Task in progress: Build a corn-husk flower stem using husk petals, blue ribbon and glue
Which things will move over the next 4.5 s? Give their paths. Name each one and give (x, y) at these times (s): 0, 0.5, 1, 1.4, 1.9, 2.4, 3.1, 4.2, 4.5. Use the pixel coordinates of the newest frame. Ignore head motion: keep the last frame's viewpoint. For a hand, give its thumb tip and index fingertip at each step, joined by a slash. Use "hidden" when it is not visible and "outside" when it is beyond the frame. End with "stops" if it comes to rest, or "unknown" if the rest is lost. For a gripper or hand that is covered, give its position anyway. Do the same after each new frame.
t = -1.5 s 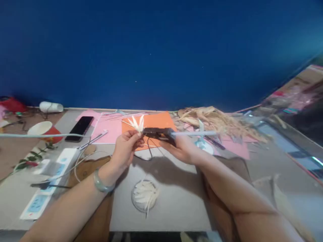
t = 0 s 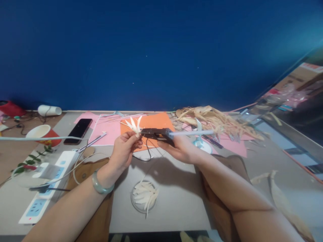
white corn-husk flower: (136, 128) (136, 127) (136, 127) (133, 126) (136, 128) (144, 133) (145, 134) stops
black hot glue gun: (158, 134) (159, 134) (159, 134) (163, 125) (159, 133) (162, 128) stops
left hand: (143, 133)/(138, 137) (142, 134)/(138, 137) (142, 134)/(138, 137) (140, 133)/(134, 134) (143, 135)/(137, 138) (149, 140)/(144, 143) (151, 142)/(144, 145) stops
right hand: (158, 141)/(150, 135) (158, 141)/(150, 135) (158, 141)/(149, 133) (166, 132)/(164, 127) (168, 137)/(163, 131) (149, 139)/(147, 140) (150, 138)/(153, 142) (149, 138)/(153, 144) (150, 138)/(154, 146)

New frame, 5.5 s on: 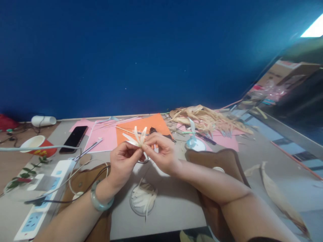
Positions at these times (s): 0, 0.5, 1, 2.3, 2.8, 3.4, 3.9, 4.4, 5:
white corn-husk flower: (139, 139) (138, 138) (135, 138) (134, 138) (137, 139) (139, 142) (142, 145) stops
left hand: (146, 147)/(138, 151) (145, 147)/(138, 151) (142, 146)/(137, 149) (142, 147)/(139, 151) (143, 149)/(141, 152) (145, 151)/(146, 150) (147, 154)/(144, 156) (146, 152)/(142, 154) (144, 150)/(142, 153)
right hand: (143, 145)/(145, 152) (144, 145)/(145, 151) (142, 149)/(142, 148) (146, 147)/(143, 146) (145, 148)/(149, 142) (150, 145)/(150, 144) (149, 147)/(153, 151) (148, 146)/(153, 153) (147, 146)/(154, 153)

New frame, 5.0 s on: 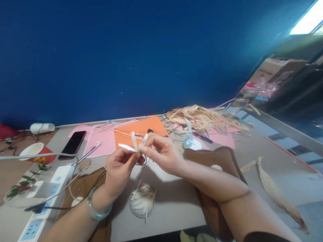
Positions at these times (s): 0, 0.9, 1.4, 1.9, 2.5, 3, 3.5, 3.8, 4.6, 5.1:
white corn-husk flower: (137, 146) (131, 145) (132, 156) (134, 155) (136, 161) (141, 167) stops
left hand: (139, 152)/(137, 155) (137, 154)/(136, 157) (139, 162)/(136, 161) (143, 163)/(138, 164) (136, 161)/(138, 160) (140, 163)/(142, 164) (138, 161)/(141, 162) (139, 162)/(140, 162) (140, 163)/(139, 168) (139, 165)/(140, 170)
right hand: (141, 148)/(148, 155) (142, 150)/(139, 153) (143, 156)/(140, 156) (143, 156)/(141, 158) (145, 166)/(148, 159) (155, 171)/(149, 174) (157, 177)/(149, 181) (157, 178)/(149, 177) (154, 178)/(143, 175) (150, 178)/(144, 176)

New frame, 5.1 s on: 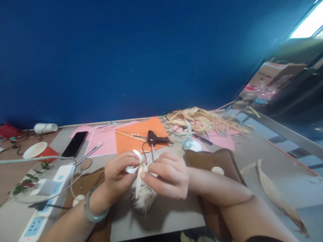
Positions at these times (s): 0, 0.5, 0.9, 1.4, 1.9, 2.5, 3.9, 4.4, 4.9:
white corn-husk flower: (141, 167) (141, 168) (143, 170) (150, 182) (150, 183) (146, 177) (114, 138) stops
left hand: (140, 165)/(141, 168) (140, 167)/(143, 167) (147, 168)/(146, 170) (153, 175)/(149, 184) (153, 175)/(150, 184) (154, 174)/(150, 179) (127, 139)/(125, 141) stops
right hand: (150, 176)/(144, 175) (142, 177)/(140, 176) (145, 165)/(146, 156) (145, 174)/(150, 173) (141, 179)/(140, 170) (144, 167)/(150, 168) (142, 156)/(145, 159) (140, 154)/(145, 161) (139, 152)/(142, 155)

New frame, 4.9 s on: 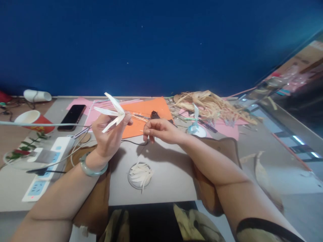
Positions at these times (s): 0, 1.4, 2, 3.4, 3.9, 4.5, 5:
white corn-husk flower: (115, 114) (110, 119) (85, 112) hidden (112, 112) (111, 113) (116, 114)
corn-husk petal: hidden hidden hidden hidden hidden (137, 167) (143, 134)
left hand: (130, 115)/(129, 117) (130, 122)/(127, 127) (115, 112)/(114, 120) unknown
right hand: (144, 131)/(146, 135) (143, 124)/(144, 128) (165, 114)/(162, 116) (142, 173)/(143, 174) (146, 178)/(149, 180) (138, 167)/(141, 165) (143, 134)/(145, 134)

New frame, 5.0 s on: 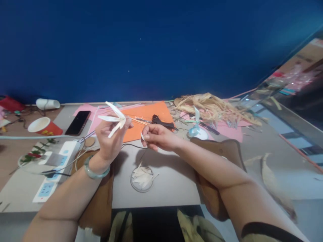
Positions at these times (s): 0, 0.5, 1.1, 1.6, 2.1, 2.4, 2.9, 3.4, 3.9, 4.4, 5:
white corn-husk flower: (117, 119) (132, 131) (137, 134) (145, 139) (141, 138) (139, 137) (131, 127) (132, 127) (132, 128) (132, 128) (139, 137)
corn-husk petal: (143, 137) (151, 129) (154, 128) (156, 132) (155, 130) (152, 126) (150, 134) (142, 170) hidden hidden hidden
left hand: (133, 120)/(129, 121) (139, 131)/(136, 133) (139, 132)/(140, 135) (146, 139)/(147, 138) (145, 138)/(142, 141) (142, 135)/(141, 137) (141, 131)/(137, 127) (141, 131)/(137, 127) (140, 131)/(137, 127) (140, 130)/(137, 127) (140, 134)/(143, 130)
right hand: (143, 137)/(145, 137) (149, 129)/(146, 126) (155, 118)/(149, 103) (158, 120)/(146, 102) (156, 128)/(142, 109) (148, 127)/(151, 127) (148, 139)/(151, 140) (147, 173)/(148, 176) (147, 185)/(147, 183) (146, 180)/(148, 181) (159, 140)/(160, 139)

